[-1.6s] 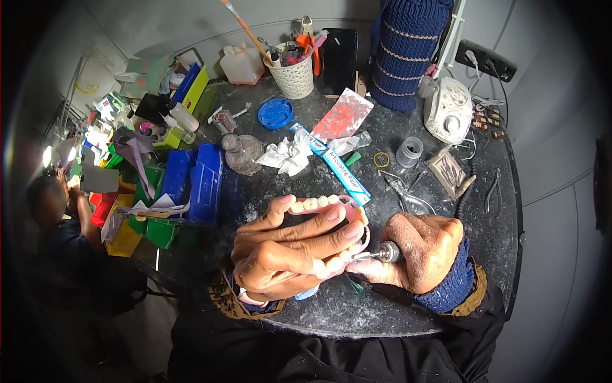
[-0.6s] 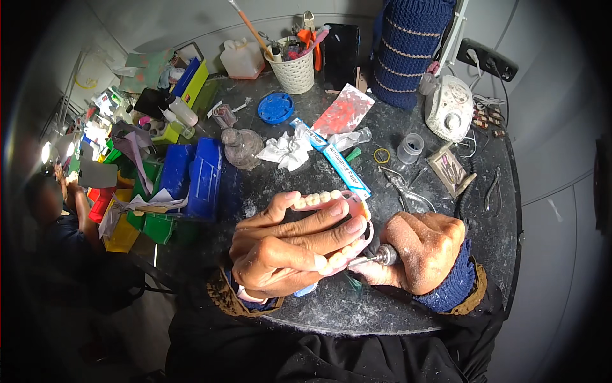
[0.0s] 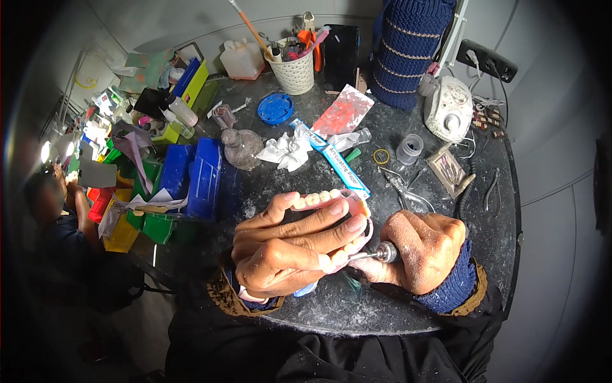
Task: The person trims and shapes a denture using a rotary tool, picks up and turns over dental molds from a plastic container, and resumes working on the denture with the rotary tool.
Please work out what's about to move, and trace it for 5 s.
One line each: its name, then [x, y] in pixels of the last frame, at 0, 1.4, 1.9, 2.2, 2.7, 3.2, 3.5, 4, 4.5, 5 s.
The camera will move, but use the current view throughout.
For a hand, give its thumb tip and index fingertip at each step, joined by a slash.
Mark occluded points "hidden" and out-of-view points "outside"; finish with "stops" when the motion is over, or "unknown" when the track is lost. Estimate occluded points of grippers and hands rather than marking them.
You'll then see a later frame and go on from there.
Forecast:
pink denture with white teeth: [356, 227] [359, 221] [348, 219] [410, 245] [315, 290] [332, 288] stops
rotary tool handpiece: [390, 251] [395, 263] [429, 284] [460, 290] [434, 257] [404, 248] [402, 250] [403, 249] [403, 246] [399, 246]
left hand: [352, 234]/[326, 243] [359, 228]/[331, 237] [351, 276]/[353, 280] [334, 299]/[314, 212] [338, 293]/[326, 247] [350, 279]/[313, 260] [346, 277]/[317, 262] [349, 276]/[318, 264] [352, 287]/[309, 261] [351, 268]/[306, 265]
right hand: [347, 263]/[393, 239] [352, 268]/[393, 241] [387, 270]/[373, 251] [388, 294]/[400, 268] [360, 286]/[390, 224] [352, 266]/[402, 237] [351, 268]/[401, 239] [350, 268]/[398, 238] [350, 271]/[395, 237] [347, 265]/[396, 241]

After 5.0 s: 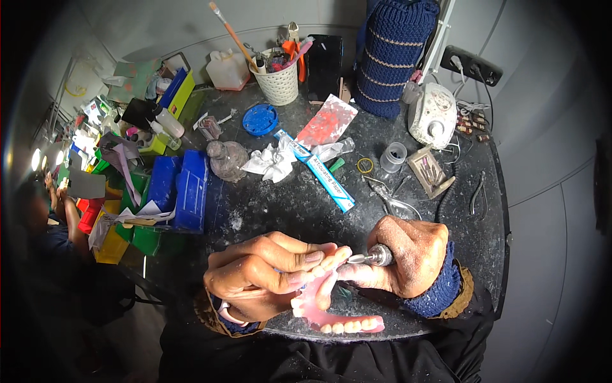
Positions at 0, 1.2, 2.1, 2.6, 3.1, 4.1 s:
pink denture with white teeth: [316, 301] [319, 294] [323, 295] [328, 296] [334, 293] [336, 292]
left hand: [336, 277]/[292, 275] [339, 282]/[300, 274] [343, 275]/[301, 276] [349, 279]/[305, 276] [349, 281]/[310, 277] [345, 272]/[311, 276]
right hand: [332, 274]/[381, 249] [336, 272]/[374, 244] [338, 272]/[379, 249] [340, 272]/[376, 247] [345, 270]/[380, 246] [349, 266]/[384, 246]

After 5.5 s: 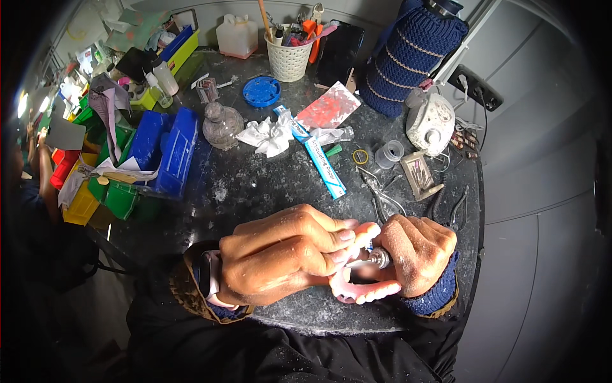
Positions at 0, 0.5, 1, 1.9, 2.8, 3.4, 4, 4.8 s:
pink denture with white teeth: [344, 278] [344, 278] [344, 276] [339, 275] [342, 278] [341, 279] [342, 284] [352, 294]
rotary tool handpiece: [382, 257] [379, 258] [378, 257] [380, 250] [380, 253] [379, 256] [432, 252] [430, 249]
left hand: [345, 267]/[320, 260] [343, 269]/[321, 260] [342, 264]/[323, 256] [346, 258]/[321, 253] [345, 258]/[317, 259] [344, 265]/[320, 258] [346, 272]/[321, 256] [353, 259]/[362, 245]
right hand: [355, 253]/[386, 241] [345, 265]/[387, 241] [345, 269]/[386, 240] [354, 246]/[388, 239] [355, 252]/[390, 240] [354, 255]/[388, 239] [387, 238]/[378, 227] [371, 265]/[386, 233]

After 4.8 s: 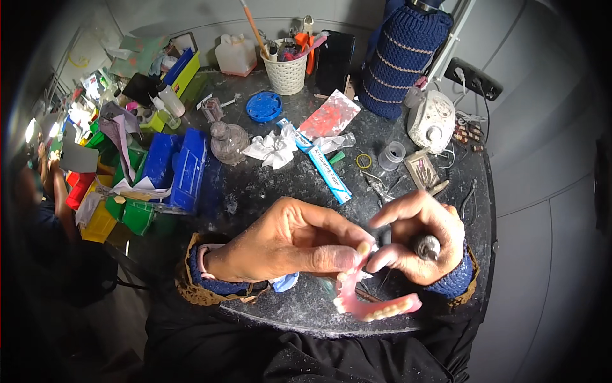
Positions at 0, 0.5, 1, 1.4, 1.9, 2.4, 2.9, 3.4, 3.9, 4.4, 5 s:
pink denture with white teeth: [352, 292] [359, 280] stops
rotary tool handpiece: [427, 246] [391, 242] [388, 242] [389, 248] [392, 244] [397, 234] [394, 237] [389, 241] [384, 253] [385, 255] [387, 242]
left hand: [350, 258]/[362, 245] [346, 239]/[357, 224] [346, 244]/[357, 226] [341, 245]/[353, 226] [349, 249]/[361, 227] [347, 247]/[359, 225] [347, 248]/[358, 229] [345, 243]/[355, 225] [347, 249]/[358, 229] [348, 254]/[358, 236] [349, 255]/[359, 234]
right hand: [370, 263]/[384, 233] [346, 268]/[385, 234] [351, 267]/[383, 234] [350, 267]/[382, 234] [352, 266]/[389, 232] [353, 264]/[393, 227] [353, 260]/[393, 226] [351, 260]/[389, 229] [355, 258]/[384, 232] [356, 261]/[386, 233] [354, 253]/[389, 227]

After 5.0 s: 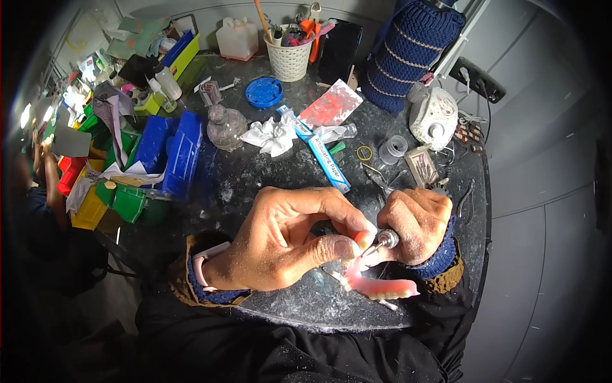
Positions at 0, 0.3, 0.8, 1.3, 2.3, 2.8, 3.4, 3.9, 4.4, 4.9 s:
pink denture with white teeth: [360, 280] [360, 284] [361, 282] [360, 285] [358, 289] [357, 291] [356, 291] [356, 295] stops
rotary tool handpiece: [389, 237] [395, 247] [392, 244] [389, 246] [390, 258] [391, 251] [386, 249] [391, 256] [389, 260] [388, 264]
left hand: [354, 251]/[364, 229] [356, 253]/[366, 232] [355, 248]/[370, 231] [355, 251]/[370, 234] [351, 252]/[367, 237] [353, 256]/[372, 239] [355, 257]/[370, 241] [353, 263]/[371, 244] [353, 267]/[371, 250] [353, 265]/[369, 250]
right hand: [354, 247]/[391, 222] [366, 247]/[392, 227] [366, 242]/[395, 229] [368, 243]/[391, 230] [364, 252]/[390, 231] [362, 255]/[393, 228] [354, 254]/[385, 228] [363, 255]/[386, 239] [376, 251]/[384, 240] [358, 259]/[384, 242]

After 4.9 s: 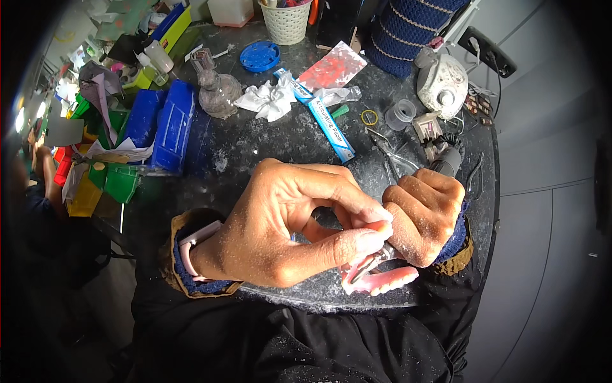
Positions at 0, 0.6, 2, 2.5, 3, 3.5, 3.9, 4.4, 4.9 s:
pink denture with white teeth: [361, 279] [360, 281] [364, 274] [373, 270] [308, 286] [367, 247] [259, 237] [378, 253] [362, 278]
rotary tool handpiece: [398, 239] [399, 245] [407, 239] [435, 185] hidden hidden hidden hidden hidden
left hand: [360, 241]/[379, 223] [358, 246]/[379, 226] [368, 243]/[387, 225] [382, 227]/[395, 207] [103, 275]/[106, 282] [130, 246]/[125, 242] [153, 241]/[151, 235] [88, 274]/[87, 263] [349, 225]/[405, 172]
right hand: [364, 233]/[394, 214] [349, 263]/[386, 214] [351, 264]/[399, 216] [401, 164]/[430, 164] [417, 109]/[385, 101] [390, 145]/[405, 125] [406, 162]/[429, 142] [396, 166]/[454, 157] [465, 153]/[464, 133]

